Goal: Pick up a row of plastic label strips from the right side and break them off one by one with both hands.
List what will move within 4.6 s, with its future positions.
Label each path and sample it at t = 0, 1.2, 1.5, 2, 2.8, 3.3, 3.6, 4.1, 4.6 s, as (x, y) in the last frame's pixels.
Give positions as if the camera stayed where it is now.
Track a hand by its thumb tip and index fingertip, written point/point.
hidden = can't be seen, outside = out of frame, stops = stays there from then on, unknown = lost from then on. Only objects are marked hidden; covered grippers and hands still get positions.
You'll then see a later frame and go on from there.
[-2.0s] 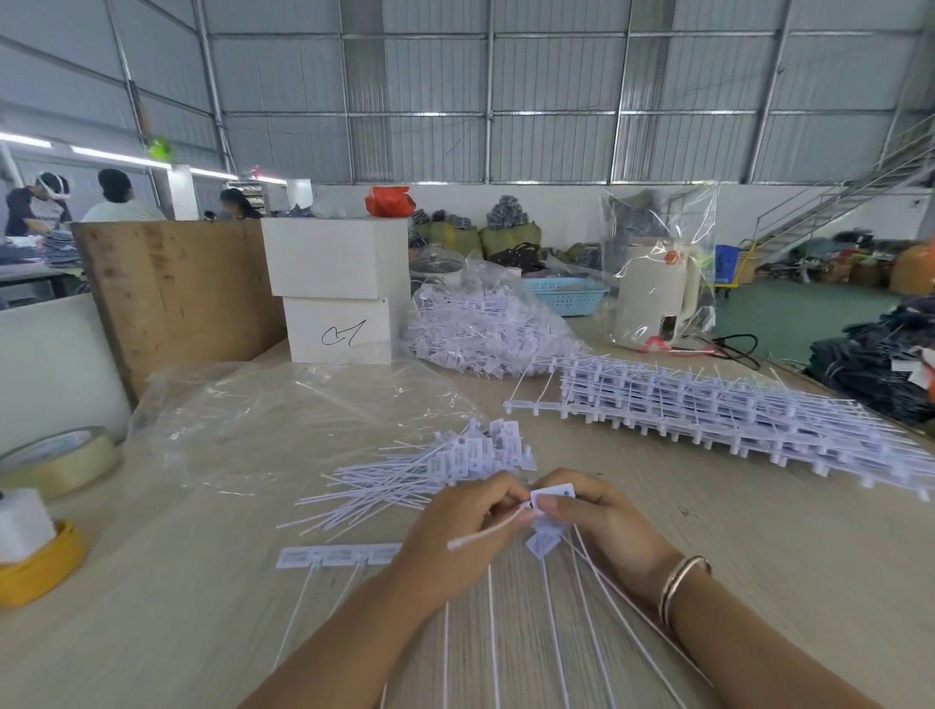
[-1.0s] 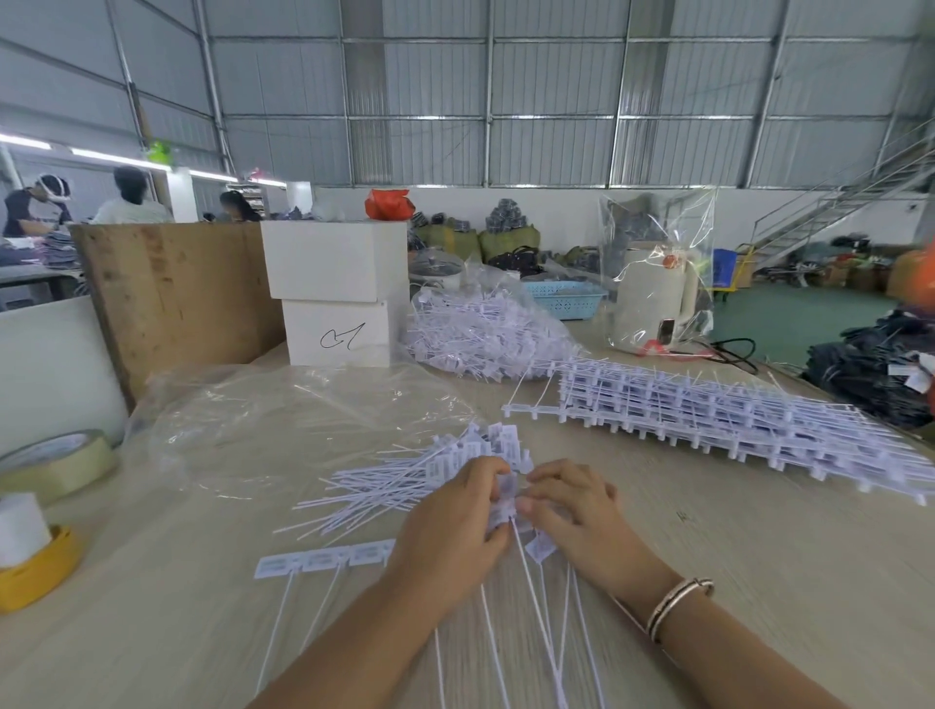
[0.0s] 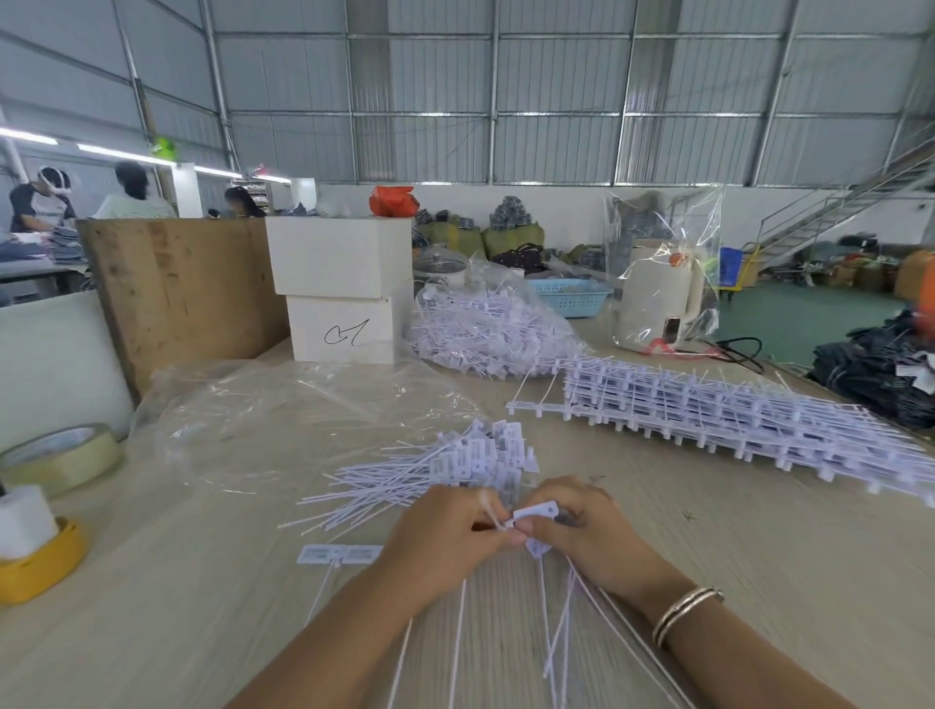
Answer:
white plastic label strip: (421, 544) (413, 535) (444, 511) (460, 519) (469, 515) (472, 511) (473, 513) (439, 506) (491, 499)
left hand: (526, 535)/(515, 538) (524, 520)/(531, 474) (522, 517)/(528, 477) (518, 502)/(519, 485) (526, 517)/(526, 491) (530, 513)/(534, 494) (532, 512)/(537, 500) (497, 485)/(494, 448) (500, 508)/(518, 473)
right hand: (510, 520)/(512, 529) (497, 510)/(495, 519) (529, 491)/(529, 507) (515, 507)/(514, 514) (534, 501)/(527, 509) (540, 499)/(536, 509) (539, 495)/(543, 506) (553, 482)/(549, 457) (553, 477)/(548, 497)

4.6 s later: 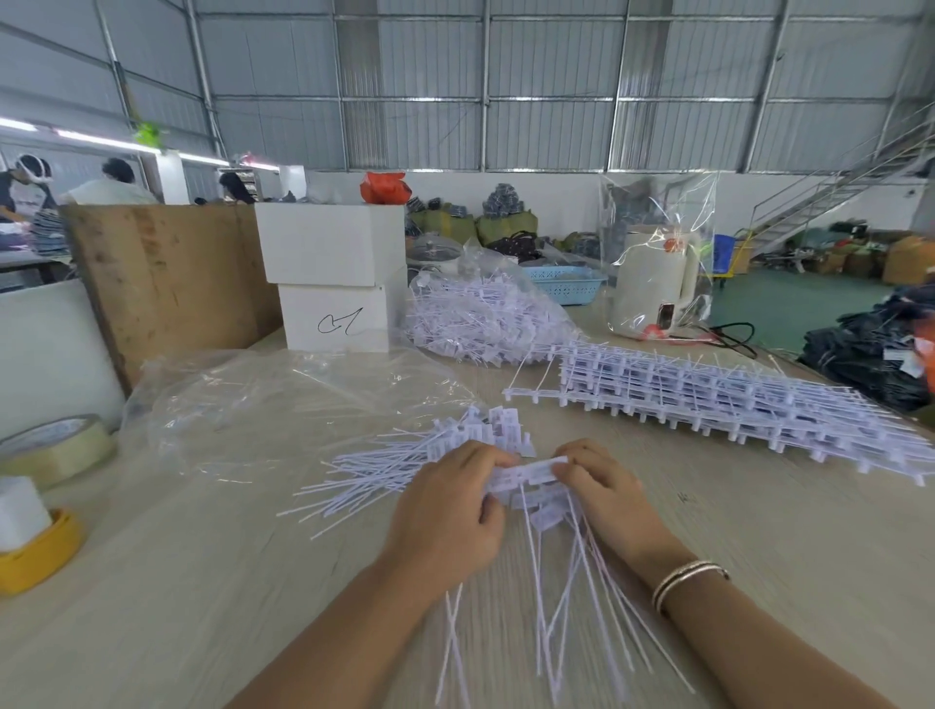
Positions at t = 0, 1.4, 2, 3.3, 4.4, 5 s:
white plastic label strip: (489, 482) (451, 497) (468, 499) (486, 492) (479, 490) (496, 492)
left hand: (498, 491)/(516, 457) (502, 498)/(507, 493) (520, 500)/(515, 469) (509, 492)/(517, 477) (509, 492)/(510, 476) (513, 500)/(509, 472)
right hand: (550, 461)/(546, 480) (545, 463)/(543, 477) (512, 472)/(511, 472) (517, 489)/(514, 489) (547, 477)/(541, 469) (510, 477)/(514, 486)

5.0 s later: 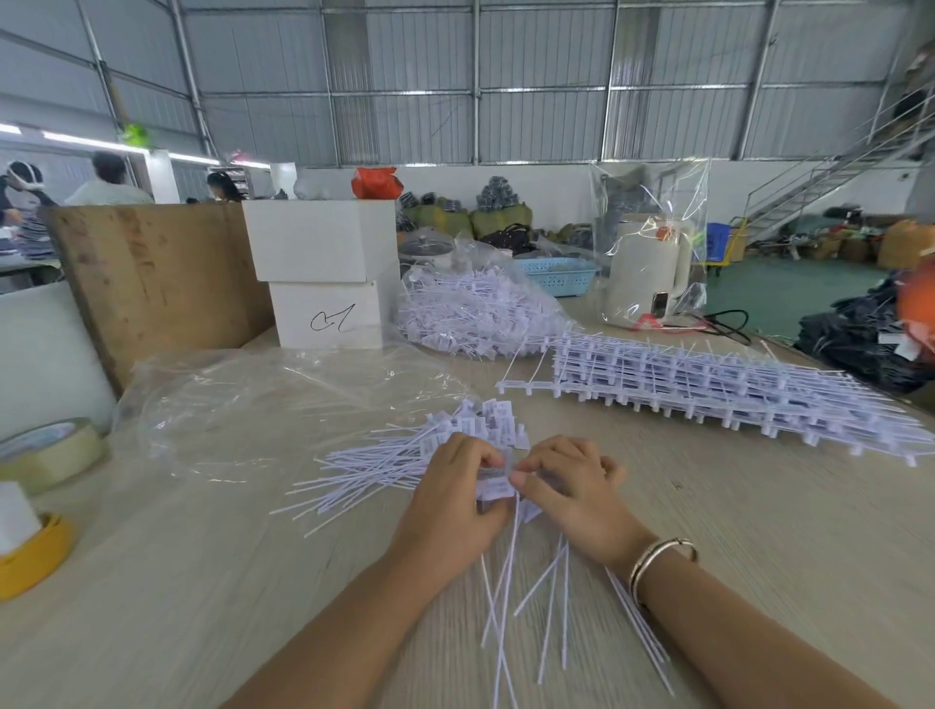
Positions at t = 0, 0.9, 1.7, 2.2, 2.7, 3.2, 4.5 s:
small bunch of white label ties: (532, 504) (532, 504) (532, 504) (532, 504) (532, 504) (534, 493) (479, 424)
left hand: (506, 492)/(501, 465) (511, 487)/(508, 473) (510, 490)/(513, 488) (494, 488)/(501, 471) (497, 479)/(514, 466) (520, 501)/(513, 504) (412, 462)/(444, 385)
right hand: (501, 469)/(507, 479) (508, 489)/(506, 496) (523, 470)/(521, 478) (530, 459)/(531, 439) (559, 444)/(553, 442) (550, 497)/(599, 542) (541, 471)/(516, 478)

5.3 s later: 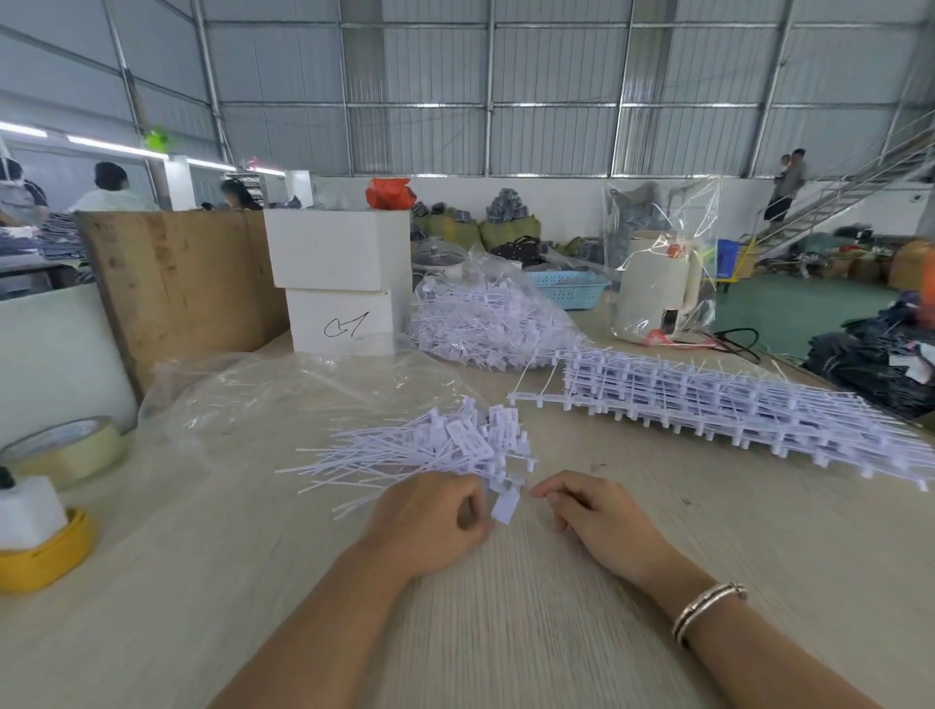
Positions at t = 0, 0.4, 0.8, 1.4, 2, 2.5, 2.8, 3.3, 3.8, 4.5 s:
white plastic label strip: hidden hidden (664, 413) (675, 447) (625, 419) (479, 430) (444, 384) (396, 505) (398, 512) (391, 517)
left hand: (489, 513)/(478, 508) (483, 483)/(480, 490) (519, 513)/(533, 512) (519, 516)/(533, 513) (594, 389)/(606, 401) (488, 361)/(509, 378) (488, 358)/(465, 395) (498, 463)/(492, 459) (544, 496)/(529, 488) (546, 513)/(538, 512)
right hand: (550, 489)/(527, 493) (567, 470)/(545, 470) (625, 409)/(637, 371) (620, 429)/(628, 425) (619, 394)/(615, 407) (669, 385)/(667, 407) (664, 338)/(625, 374) (574, 465)/(581, 478) (545, 494)/(558, 516) (545, 502)/(537, 515)

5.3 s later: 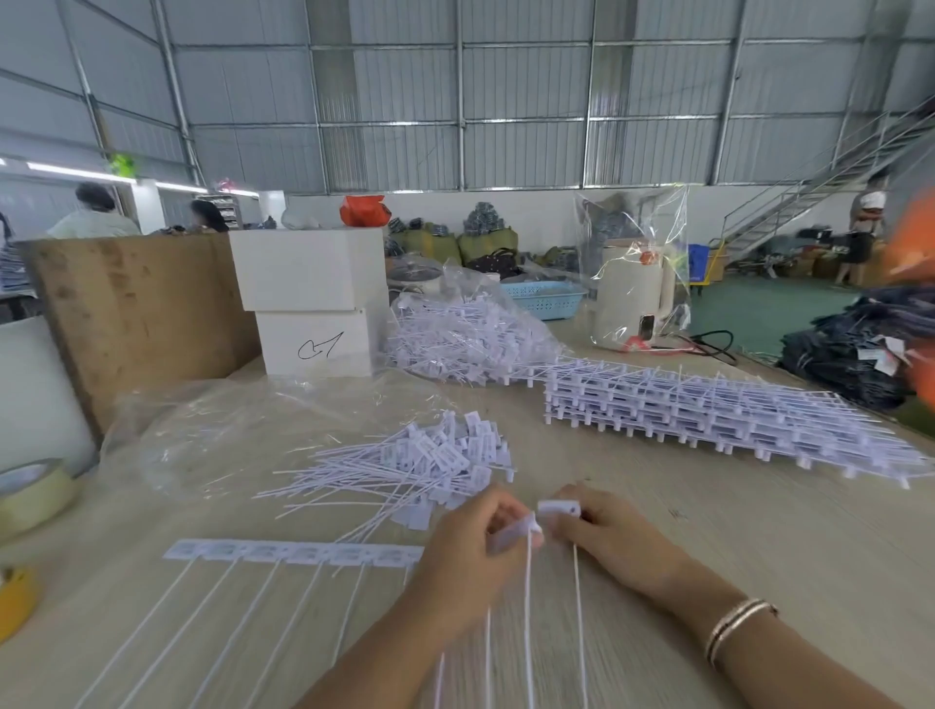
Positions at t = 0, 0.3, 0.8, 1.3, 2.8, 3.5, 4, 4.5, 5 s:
white plastic label strip: (358, 556) (362, 555) (346, 555) (364, 552) (353, 552) (381, 550) (395, 541) (396, 548) (393, 549)
left hand: (541, 533)/(531, 528) (551, 528)/(537, 519) (529, 528)/(527, 507) (516, 528)/(520, 505) (522, 535)/(514, 516) (525, 530)/(526, 515) (521, 517)/(514, 502) (526, 528)/(523, 527) (521, 503)/(521, 504)
right hand: (544, 515)/(551, 538) (539, 522)/(535, 523) (505, 518)/(514, 547) (517, 509)/(523, 533) (533, 510)/(537, 515) (526, 517)/(526, 540) (513, 521)/(519, 535) (516, 519)/(518, 532) (541, 492)/(524, 498)

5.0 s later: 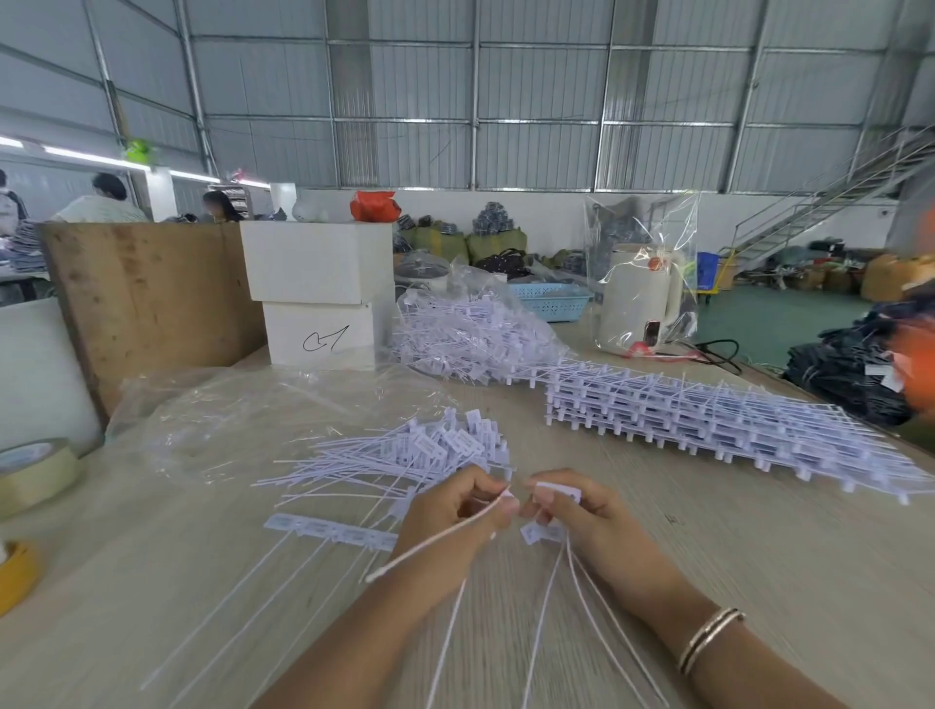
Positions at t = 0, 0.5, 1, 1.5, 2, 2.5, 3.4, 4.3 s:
white plastic label strip: (389, 541) (385, 540) (388, 541) (403, 537) (408, 535) (420, 536) (390, 524) (437, 521)
left hand: (517, 502)/(518, 503) (521, 527)/(513, 517) (524, 532)/(536, 499) (504, 523)/(523, 493) (506, 508)/(518, 490) (524, 512)/(533, 514) (500, 507)/(511, 485) (503, 503)/(511, 495)
right hand: (538, 492)/(521, 497) (525, 506)/(522, 474) (512, 511)/(511, 528) (525, 507)/(531, 529) (515, 517)/(508, 520) (526, 500)/(527, 516) (520, 497)/(511, 499) (517, 507)/(516, 519)

